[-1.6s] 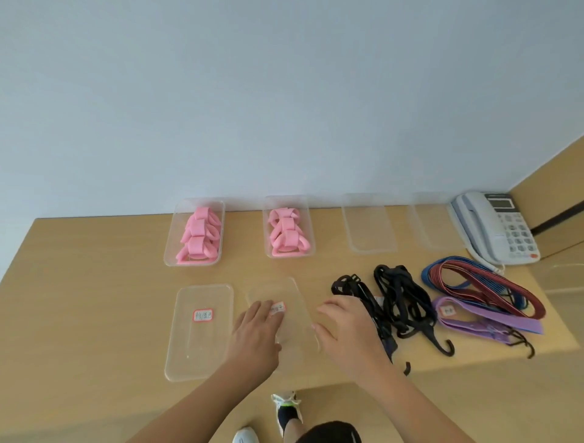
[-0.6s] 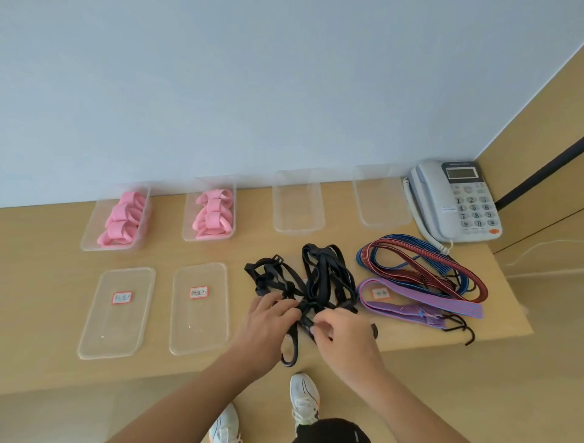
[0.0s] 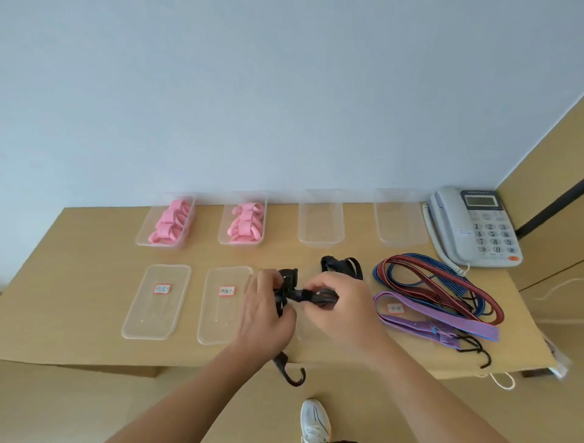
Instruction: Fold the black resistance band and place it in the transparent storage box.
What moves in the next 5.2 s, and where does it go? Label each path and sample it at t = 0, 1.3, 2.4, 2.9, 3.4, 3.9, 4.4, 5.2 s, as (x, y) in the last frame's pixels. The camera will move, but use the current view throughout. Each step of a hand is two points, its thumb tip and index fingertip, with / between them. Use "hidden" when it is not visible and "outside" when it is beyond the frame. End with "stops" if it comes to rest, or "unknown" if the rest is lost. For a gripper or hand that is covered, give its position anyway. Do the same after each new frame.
smaller black elastic band with hooks: (292, 294) outside outside outside outside outside outside outside
left hand: (282, 306)/(283, 285) outside outside outside outside outside outside outside
right hand: (307, 305)/(305, 297) outside outside outside outside outside outside outside

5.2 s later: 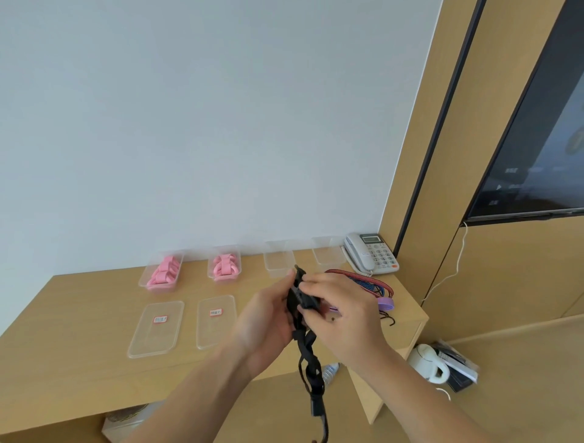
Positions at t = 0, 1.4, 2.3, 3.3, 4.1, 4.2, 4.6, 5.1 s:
smaller black elastic band with hooks: (303, 333) (310, 314) (310, 324) (298, 299) (248, 308) (244, 307) (266, 276) (281, 251)
left hand: (297, 274)/(323, 285) (309, 295)/(329, 308) (316, 305)/(332, 298) (285, 272)/(313, 290) (242, 279)/(249, 287) (234, 277)/(244, 289) (241, 263)/(244, 261) (265, 253)/(262, 254)
right hand: (306, 302)/(306, 281) (321, 280)/(325, 267) (314, 300)/(308, 288) (303, 305)/(300, 265) (236, 330)/(243, 301) (232, 328)/(241, 304) (261, 287)/(268, 271) (280, 255)/(279, 244)

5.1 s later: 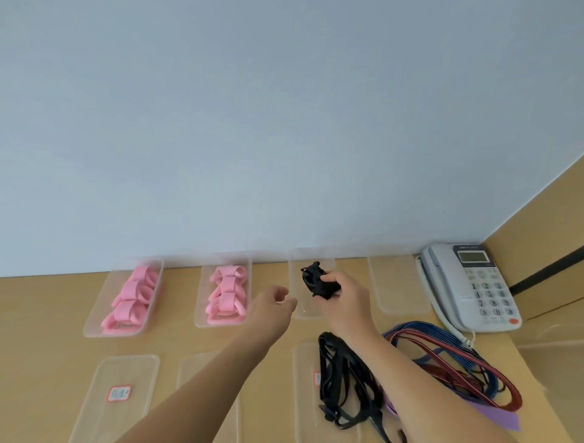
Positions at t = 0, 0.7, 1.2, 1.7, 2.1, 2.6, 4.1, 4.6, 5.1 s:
smaller black elastic band with hooks: (318, 280) (305, 268) (309, 272) (309, 283) stops
larger black elastic band with hooks: (349, 382) (349, 382) (349, 382) (335, 375) (338, 387) (419, 419) hidden hidden hidden
left hand: (291, 296)/(286, 288) (293, 293)/(288, 284) (290, 300)/(287, 290) (307, 357)/(307, 349) (306, 360)/(307, 346) (336, 382)/(375, 401) unknown
right hand: (317, 300)/(318, 280) (310, 283)/(318, 290) (322, 292)/(318, 288) (315, 367)/(343, 332) (343, 368)/(337, 359) (439, 384)/(417, 359) unknown

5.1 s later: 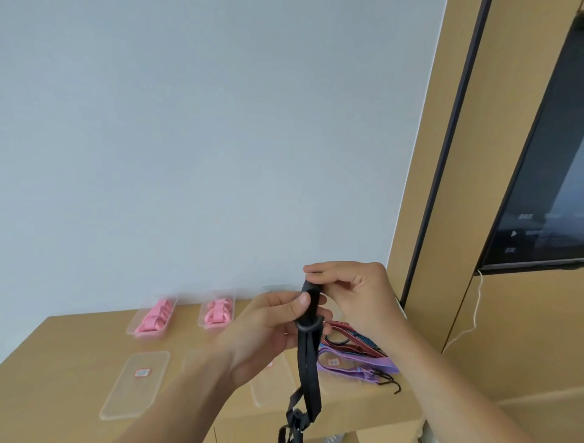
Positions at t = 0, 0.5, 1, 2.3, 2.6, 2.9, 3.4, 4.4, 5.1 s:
larger black elastic band with hooks: (308, 347) (302, 352) (287, 337) (279, 316) (286, 319) (285, 328) (292, 332) (305, 326) (308, 318)
left hand: (313, 297)/(327, 311) (307, 308)/(320, 304) (292, 286)/(311, 301) (284, 288)/(291, 313) (288, 294)/(300, 312) (279, 294)/(300, 304) (285, 291)/(304, 295) (307, 325)/(317, 325) (308, 327)/(314, 348)
right hand: (320, 281)/(309, 277) (324, 279)/(304, 276) (298, 280)/(294, 277) (304, 271)/(307, 250) (308, 268)/(313, 251) (293, 294)/(293, 277) (310, 322)/(293, 308) (309, 288)/(309, 279) (325, 287)/(326, 277)

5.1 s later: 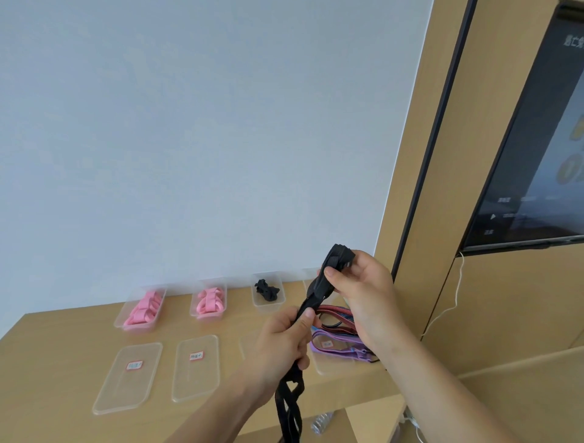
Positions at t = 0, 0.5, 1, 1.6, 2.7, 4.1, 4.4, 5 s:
larger black elastic band with hooks: (312, 301) (310, 342) (306, 335) (304, 317) (309, 303) (302, 310) (307, 308) (312, 296)
left hand: (310, 310)/(317, 329) (294, 286)/(324, 310) (327, 317)/(335, 312) (313, 331)/(324, 311) (299, 297)/(317, 317) (320, 307)/(324, 313) (323, 323)/(320, 311) (298, 287)/(332, 314)
right hand: (326, 270)/(327, 261) (335, 303)/(309, 286) (325, 298)/(308, 292) (305, 301)/(301, 287) (313, 269)/(314, 259) (316, 286)/(317, 262) (302, 298)/(296, 294) (304, 286)/(313, 254)

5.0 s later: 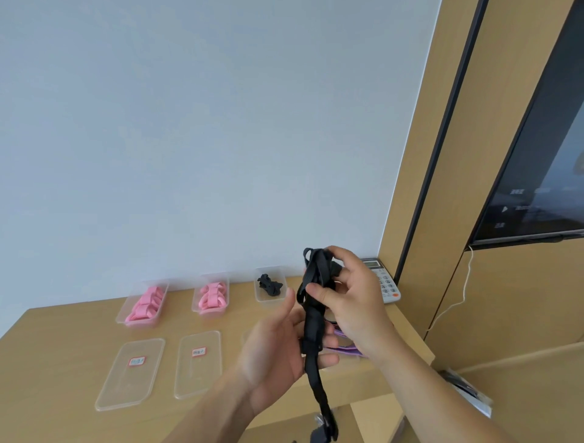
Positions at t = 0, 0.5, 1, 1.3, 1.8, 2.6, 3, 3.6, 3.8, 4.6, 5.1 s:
larger black elastic band with hooks: (317, 297) (299, 318) (302, 323) (300, 329) (309, 306) (313, 290) (313, 296) (284, 317) (291, 302) (232, 313) (235, 315)
left hand: (302, 287)/(338, 315) (295, 282)/(317, 289) (319, 313)/(324, 307) (317, 331)/(313, 307) (296, 289)/(304, 286) (303, 321)/(316, 317) (316, 327)/(329, 329) (289, 287)/(307, 288) (292, 286)/(309, 285) (237, 307)/(242, 295) (237, 316)/(245, 305)
right hand: (308, 286)/(318, 253) (302, 331)/(290, 299) (303, 289)/(289, 293) (298, 312)/(287, 307) (305, 279)/(300, 280) (315, 264)/(320, 244) (314, 276)/(319, 262) (281, 338)/(278, 301) (299, 323)/(307, 297) (263, 307)/(259, 297) (230, 317)/(252, 288)

